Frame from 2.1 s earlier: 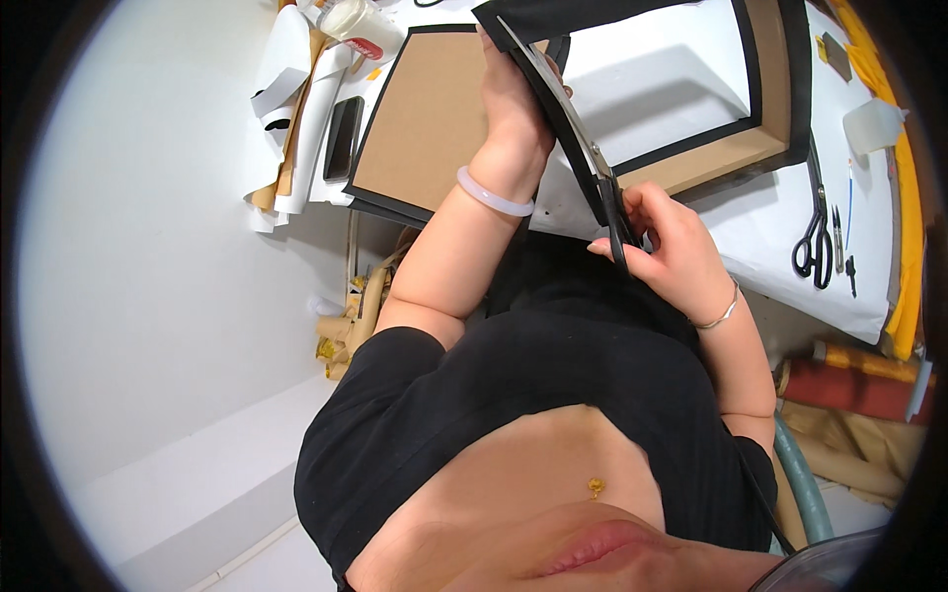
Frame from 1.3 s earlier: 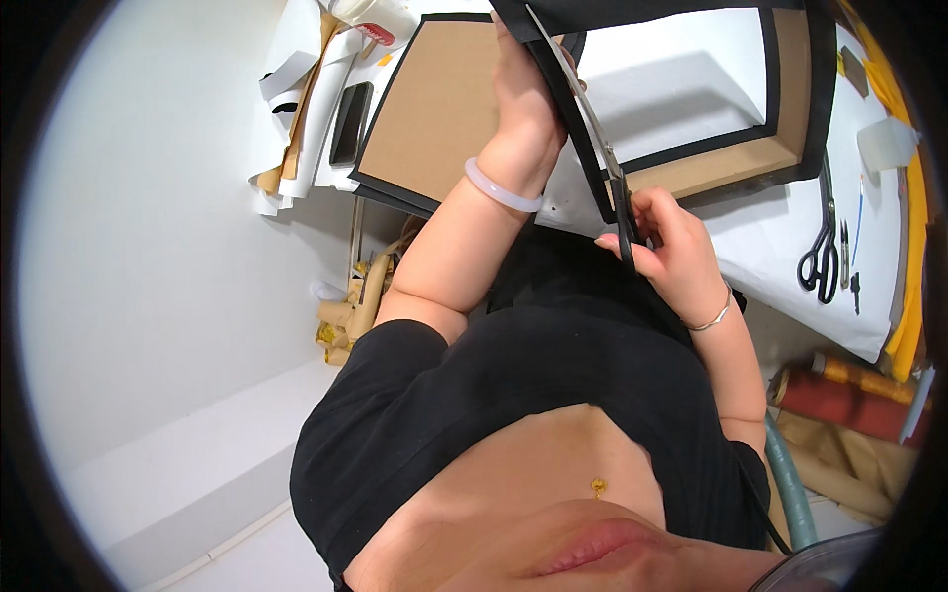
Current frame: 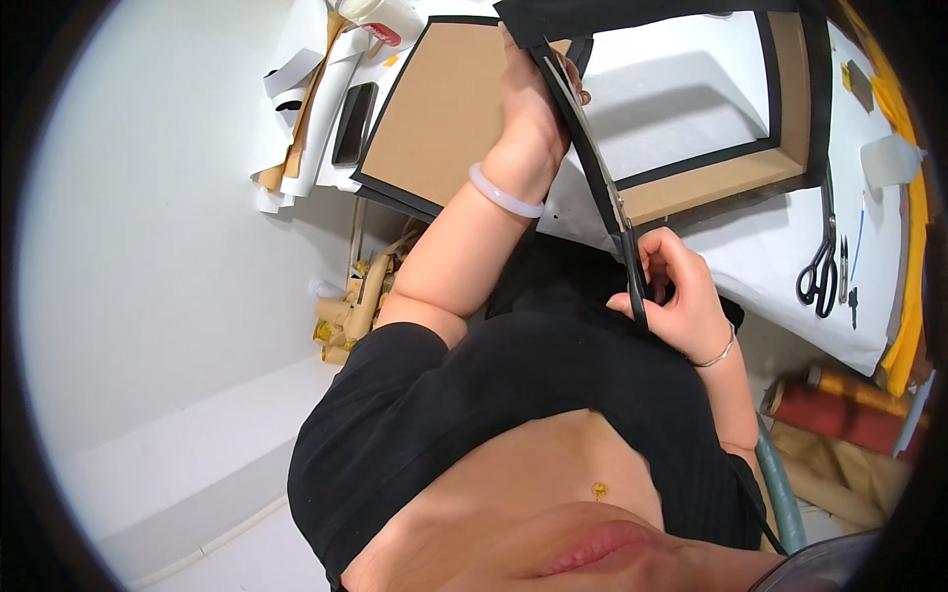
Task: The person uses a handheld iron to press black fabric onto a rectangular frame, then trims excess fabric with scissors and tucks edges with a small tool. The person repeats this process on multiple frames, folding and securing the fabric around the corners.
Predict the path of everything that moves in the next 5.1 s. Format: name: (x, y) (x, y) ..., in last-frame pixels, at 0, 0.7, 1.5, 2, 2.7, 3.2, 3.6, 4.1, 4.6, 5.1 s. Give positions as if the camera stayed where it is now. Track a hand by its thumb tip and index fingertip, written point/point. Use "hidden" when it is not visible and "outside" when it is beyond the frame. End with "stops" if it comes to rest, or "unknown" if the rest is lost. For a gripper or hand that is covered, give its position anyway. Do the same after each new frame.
black fabric-covered rectangular frame: (681, 92) (690, 98) (691, 104) (689, 105) (691, 104) (681, 85) (684, 80) (671, 74) stops
long silver-bladed scissors with black handles: (619, 210) (620, 168) (622, 179) (616, 177) (621, 183) (757, 198) (825, 165) (826, 147) (813, 144) (813, 145)
left hand: (524, 38)/(555, 75) (544, 46)/(558, 73) (539, 44)/(556, 79) (539, 47)/(559, 84) (543, 51)/(557, 82) (522, 24)/(540, 61) (524, 19)/(531, 56) (508, 14)/(523, 57) stops
right hand: (607, 302)/(647, 269) (608, 263)/(657, 231) (615, 282)/(646, 241) (611, 278)/(638, 245) (612, 275)/(643, 247) (751, 323)/(752, 282) (823, 229)/(822, 224) (830, 213)/(824, 200) (813, 211)/(814, 196) (820, 210)/(809, 197)

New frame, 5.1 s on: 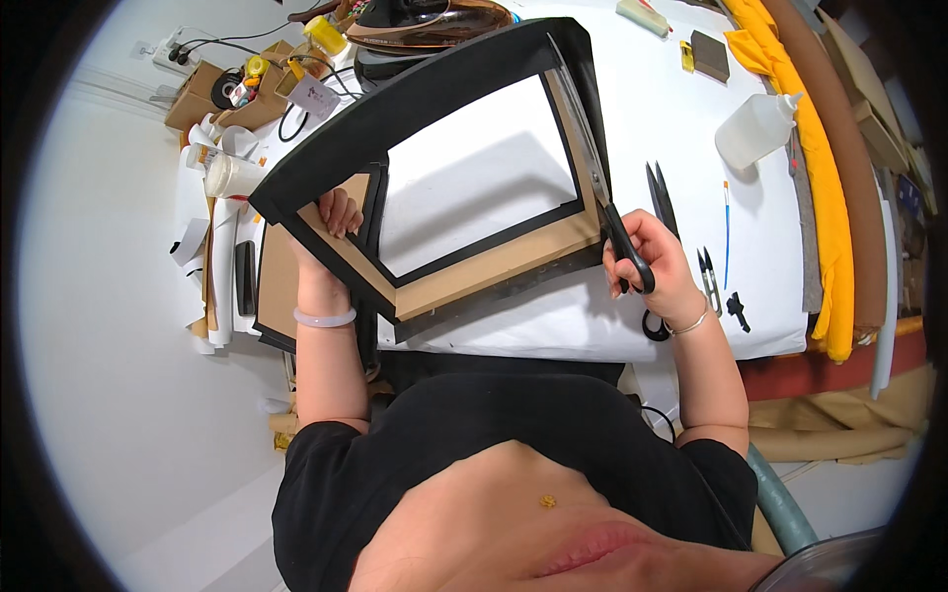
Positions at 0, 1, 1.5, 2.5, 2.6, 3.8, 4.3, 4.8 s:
black fabric-covered rectangular frame: (449, 175) (450, 177) (451, 183) (455, 183) (455, 183) (518, 206) (491, 247) (421, 322)
long silver-bladed scissors with black handles: (601, 189) (617, 195) (623, 217) (624, 208) (623, 208) (792, 280) (790, 261) (777, 292)
left hand: (292, 190)/(321, 219) (306, 193)/(319, 226) (314, 193)/(321, 225) (312, 196)/(319, 229) (311, 196)/(319, 229) (328, 192)/(353, 204) (314, 220)/(336, 178) (330, 312)/(290, 262)
right hand: (613, 264)/(615, 243) (623, 284)/(633, 251) (635, 307)/(637, 272) (622, 297)/(635, 262) (622, 297)/(635, 262) (772, 309)/(790, 315) (780, 292)/(797, 287) (465, 326)/(425, 300)

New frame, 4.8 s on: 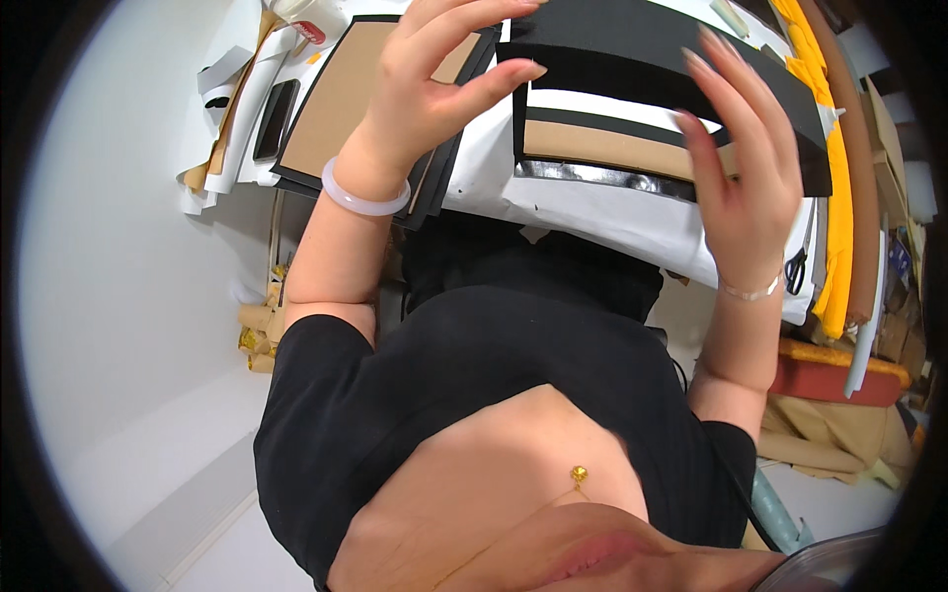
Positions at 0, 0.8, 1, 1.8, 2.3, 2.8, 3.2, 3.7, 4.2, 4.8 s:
black fabric-covered rectangular frame: (659, 101) (652, 93) (658, 96) (672, 118) (649, 121) (662, 127) (646, 120) (643, 111) (633, 95) (628, 93)
small metal thread snips: (753, 223) (753, 223) (753, 223) (753, 223) (753, 223) (757, 214) (692, 257) (544, 164) (555, 131) (551, 131)
left hand: (537, 69)/(529, 2) (561, 64)/(585, 25) (564, 61)/(585, 29) (517, 51)/outside (447, 61)/(456, 52) (488, 72)/(500, 68) (491, 78)/(504, 73) (492, 74)/(508, 77) (507, 93)/(507, 94) (509, 99)/(503, 97)
right hand: (695, 119)/(707, 71) (710, 102)/(713, 51) (732, 110)/(738, 61) (731, 132)/(747, 94) (768, 245)/(771, 242) (762, 219)/(765, 220) (716, 257)/(693, 220) (558, 143)/(507, 149) (563, 115)/(516, 129) (559, 113)/(511, 126)

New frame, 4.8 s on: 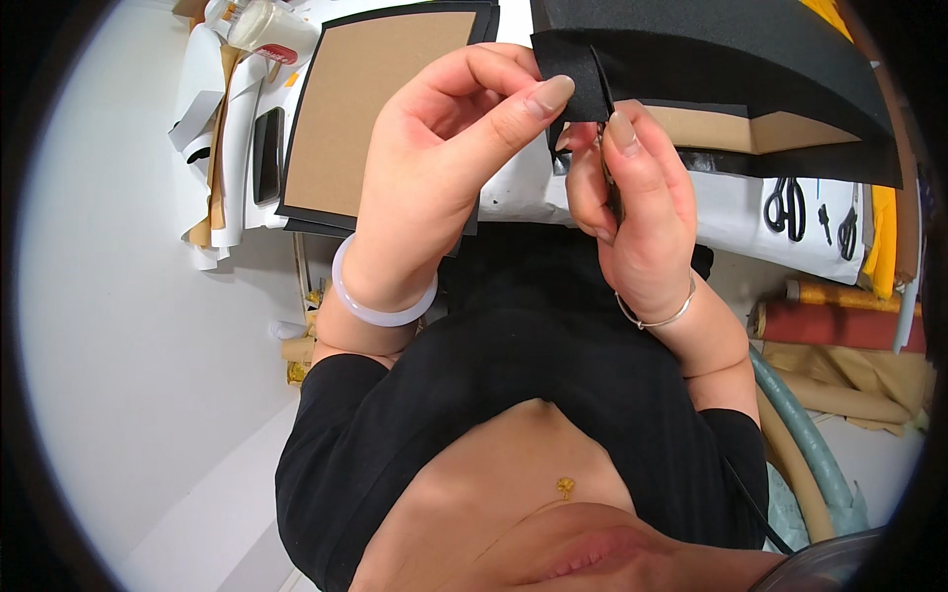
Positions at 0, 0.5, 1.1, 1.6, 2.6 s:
black fabric-covered rectangular frame: (714, 89) (717, 88) (711, 79) (712, 78) (705, 70)
small metal thread snips: (607, 136) (605, 135) (709, 121) (654, 101) (618, 72)
right hand: (623, 119)/(556, 138) (613, 132)/(562, 146) (659, 138)/(714, 106) (628, 102)/(662, 86) (604, 88)/(628, 59)

